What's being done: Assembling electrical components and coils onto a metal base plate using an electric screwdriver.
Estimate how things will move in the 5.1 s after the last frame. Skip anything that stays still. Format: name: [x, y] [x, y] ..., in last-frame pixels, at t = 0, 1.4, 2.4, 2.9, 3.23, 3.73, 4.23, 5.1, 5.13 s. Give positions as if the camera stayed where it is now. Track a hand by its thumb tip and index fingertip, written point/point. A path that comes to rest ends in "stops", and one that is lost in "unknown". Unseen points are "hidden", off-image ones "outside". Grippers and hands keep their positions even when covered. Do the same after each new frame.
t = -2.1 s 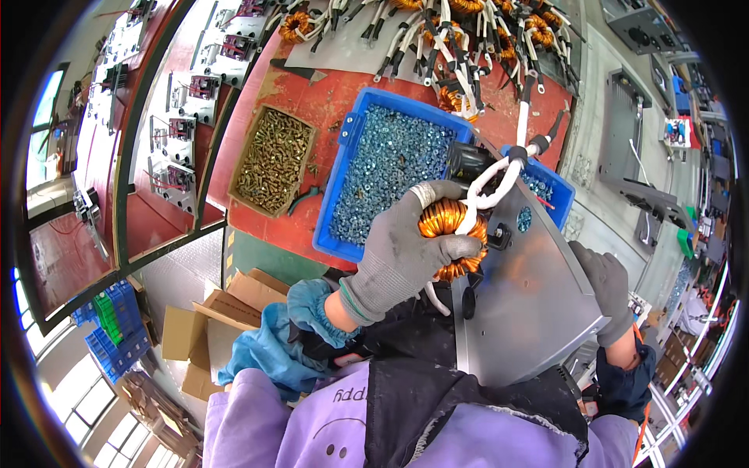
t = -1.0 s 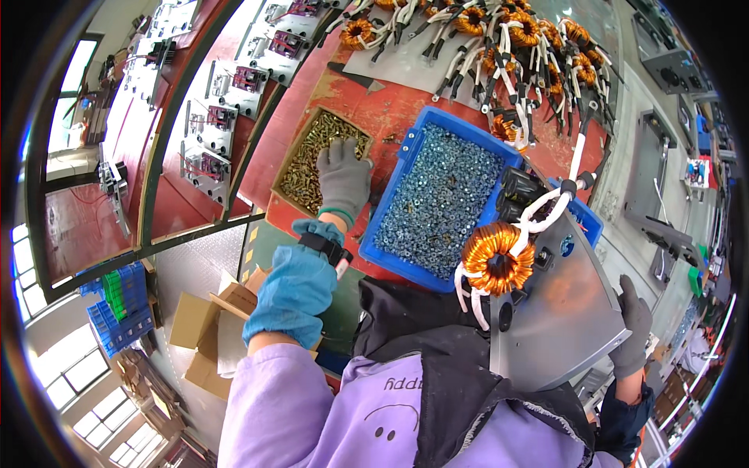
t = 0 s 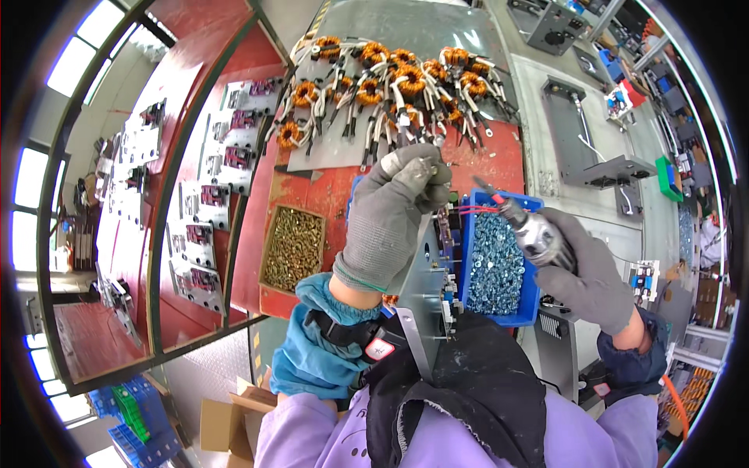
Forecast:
grey metal base plate with components: [424, 287] [424, 287] [507, 269] [505, 269] [512, 272] [504, 278] [483, 281] [505, 279] [506, 279]
copper toroidal coil with white leads: [390, 304] [390, 304] [446, 251] [443, 252] [447, 255] [440, 258] [431, 266] [443, 257] [444, 257]
silver power screwdriver with orange hose: [535, 235] [584, 304] hidden hidden hidden hidden hidden hidden hidden
left hand: [417, 169]/[433, 156] [556, 217]/[552, 216] [438, 260]/[444, 226] [436, 261]/[443, 226] [439, 261]/[444, 227] [430, 262]/[436, 228] [428, 268]/[428, 236] [432, 258]/[438, 221] [433, 258]/[440, 222]
right hand: [544, 276]/[548, 213] [560, 320]/[570, 266] [546, 337]/[534, 297] [543, 314]/[539, 305] [543, 319]/[538, 305] [533, 320]/[520, 288] [524, 342]/[520, 293] [540, 306]/[524, 273] [540, 306]/[524, 273]

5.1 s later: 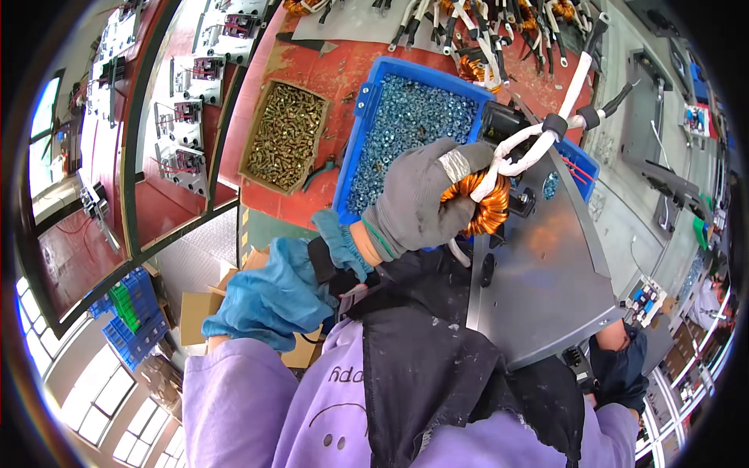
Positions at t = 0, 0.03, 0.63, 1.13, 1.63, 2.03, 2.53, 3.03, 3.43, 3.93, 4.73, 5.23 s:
grey metal base plate with components: [542, 263] [543, 264] [549, 255] [549, 255] [549, 255] [549, 255] [549, 255] [549, 255] [549, 255] [549, 255] [540, 253] [498, 243]
copper toroidal coil with white leads: [476, 202] [477, 203] [475, 200] [475, 200] [475, 200] [475, 200] [475, 200] [467, 190] [464, 187] [467, 188] [466, 192] [444, 184]
left hand: [462, 199]/[488, 156] [462, 200]/[489, 157] [405, 182]/[409, 173] [389, 198]/[393, 188] [385, 199]/[389, 195] [392, 214]/[394, 200] [446, 253]/[451, 242] [480, 245]/[484, 225] [478, 244]/[478, 224] [473, 249]/[470, 218] [483, 248]/[455, 198] [446, 206]/[426, 144]
right hand: [555, 290]/[556, 249] [555, 289]/[556, 249] [564, 282]/[564, 247] [565, 278]/[567, 258] [554, 288]/[565, 240] [553, 289]/[565, 242] [555, 289]/[560, 267] [550, 298]/[554, 264] [547, 294]/[551, 262] [546, 299]/[550, 270] [564, 283]/[567, 244] [549, 288]/[572, 245]

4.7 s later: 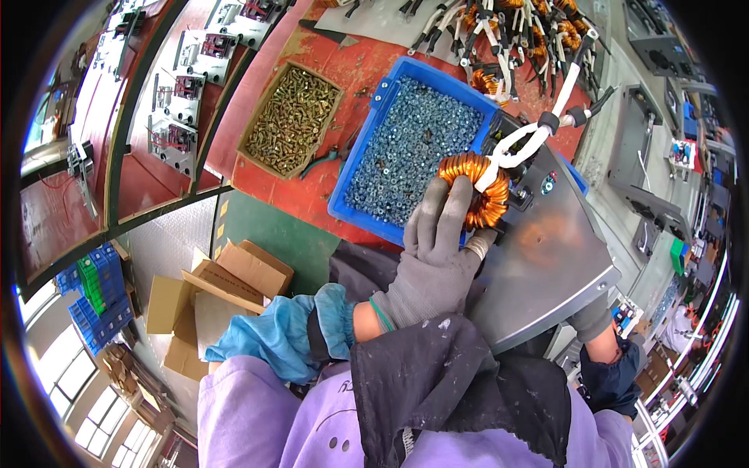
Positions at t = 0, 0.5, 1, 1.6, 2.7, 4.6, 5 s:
grey metal base plate with components: [541, 252] [501, 240] [654, 114] [657, 314] hidden hidden hidden
copper toroidal coil with white leads: [473, 191] [450, 183] [535, 57] [629, 300] [603, 285] stops
silver power screwdriver with orange hose: hidden [542, 259] [512, 213] [514, 263] [514, 263] hidden hidden
grey metal base plate with components: [82, 170] [82, 170] [82, 170] [82, 170] [82, 170] [547, 265] [579, 257]
left hand: [487, 244]/[472, 189] [457, 200]/[443, 140] [584, 108]/[588, 106] [642, 324]/[627, 312] [153, 122]/[156, 120] [477, 148]/[483, 146] [505, 107]/[520, 102]
right hand: [553, 289]/[559, 251] [538, 294]/[563, 253] [507, 267]/[561, 236] [637, 372]/[649, 367] [638, 261]/[642, 243] [654, 328]/[652, 252] [669, 332]/[683, 254]

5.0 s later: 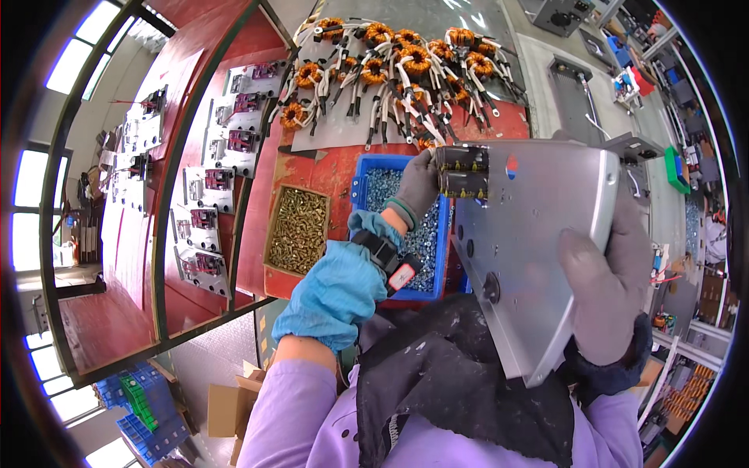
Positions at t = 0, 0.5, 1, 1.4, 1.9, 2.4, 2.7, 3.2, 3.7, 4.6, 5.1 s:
silver power screwdriver with orange hose: hidden hidden hidden hidden hidden hidden [578, 224] [550, 202] [545, 209] [585, 294] hidden
grey metal base plate with components: [532, 240] [492, 290] [498, 283] [501, 287] [498, 290] [498, 290] [498, 290] [498, 290] [498, 290] [510, 287] [508, 286]
small brass bolt: hidden hidden hidden hidden hidden [302, 230] [381, 176] [508, 144] [495, 146] hidden hidden
left hand: [444, 161]/[454, 150] [426, 215]/[433, 210] [371, 222]/[374, 216] [307, 236]/[301, 224] [298, 222]/[297, 221] [295, 230]/[300, 218] [371, 172]/[384, 158] [487, 135]/[505, 131] [474, 128]/[495, 129] [443, 213]/[437, 204] [443, 224]/[441, 208]
right hand: [572, 238]/[561, 180] [518, 298]/[514, 255] [541, 290]/[540, 280] [562, 313]/[560, 304] [554, 312]/[552, 300] [566, 296]/[565, 274] [578, 251]/[578, 228] [552, 233]/[556, 194] [547, 241]/[553, 198] [564, 324]/[569, 264] [549, 320]/[552, 267]

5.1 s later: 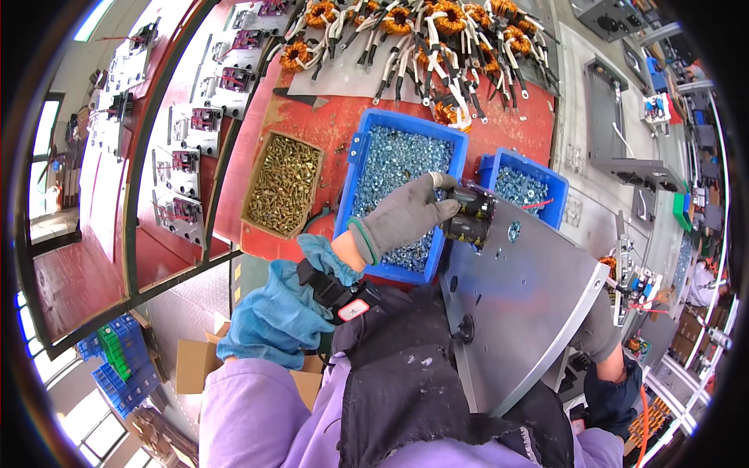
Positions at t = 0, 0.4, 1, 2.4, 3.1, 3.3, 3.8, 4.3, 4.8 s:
copper toroidal coil with white leads: [448, 113] [448, 113] hidden [441, 222] [436, 257] [441, 261] [449, 262] [452, 249] [452, 249]
left hand: [453, 206]/[452, 187] [451, 204]/[454, 189] [474, 102]/[450, 110] [484, 127]/[483, 154] [479, 176]/[482, 196] [484, 170]/[476, 183] [495, 170]/[484, 189] [401, 231]/[395, 228] [379, 213]/[387, 198]
right hand: [544, 333]/[559, 279] [543, 320]/[558, 272] [536, 325]/[553, 277] [539, 322]/[555, 277] [549, 309]/[554, 269] [560, 295]/[567, 262] [563, 287]/[568, 259] [567, 283]/[567, 251] [565, 282]/[564, 251]

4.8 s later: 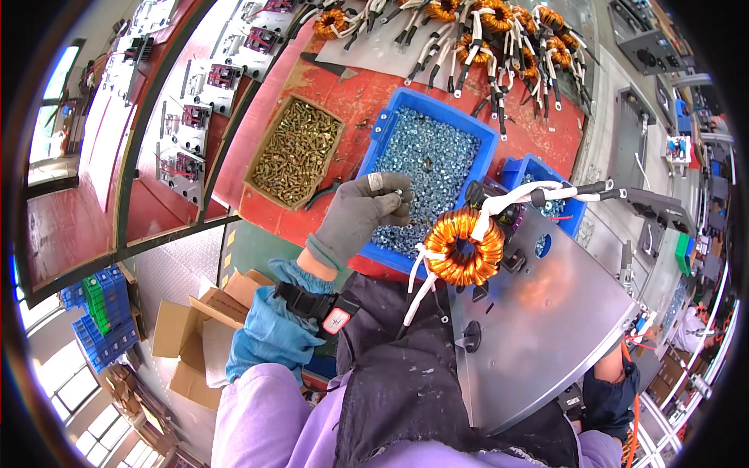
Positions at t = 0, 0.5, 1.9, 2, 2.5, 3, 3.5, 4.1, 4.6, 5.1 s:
copper toroidal coil with white leads: [465, 247] [476, 251] hidden hidden [438, 216] [438, 227] hidden hidden hidden [416, 240]
left hand: [397, 196]/[407, 183] [464, 226]/[472, 207] [497, 259]/[500, 244] [497, 252]/[498, 238] [490, 274]/[506, 248] [487, 279]/[501, 247] [495, 258]/[492, 246] [492, 259]/[493, 240] [489, 254]/[490, 241] [518, 242]/[509, 234]

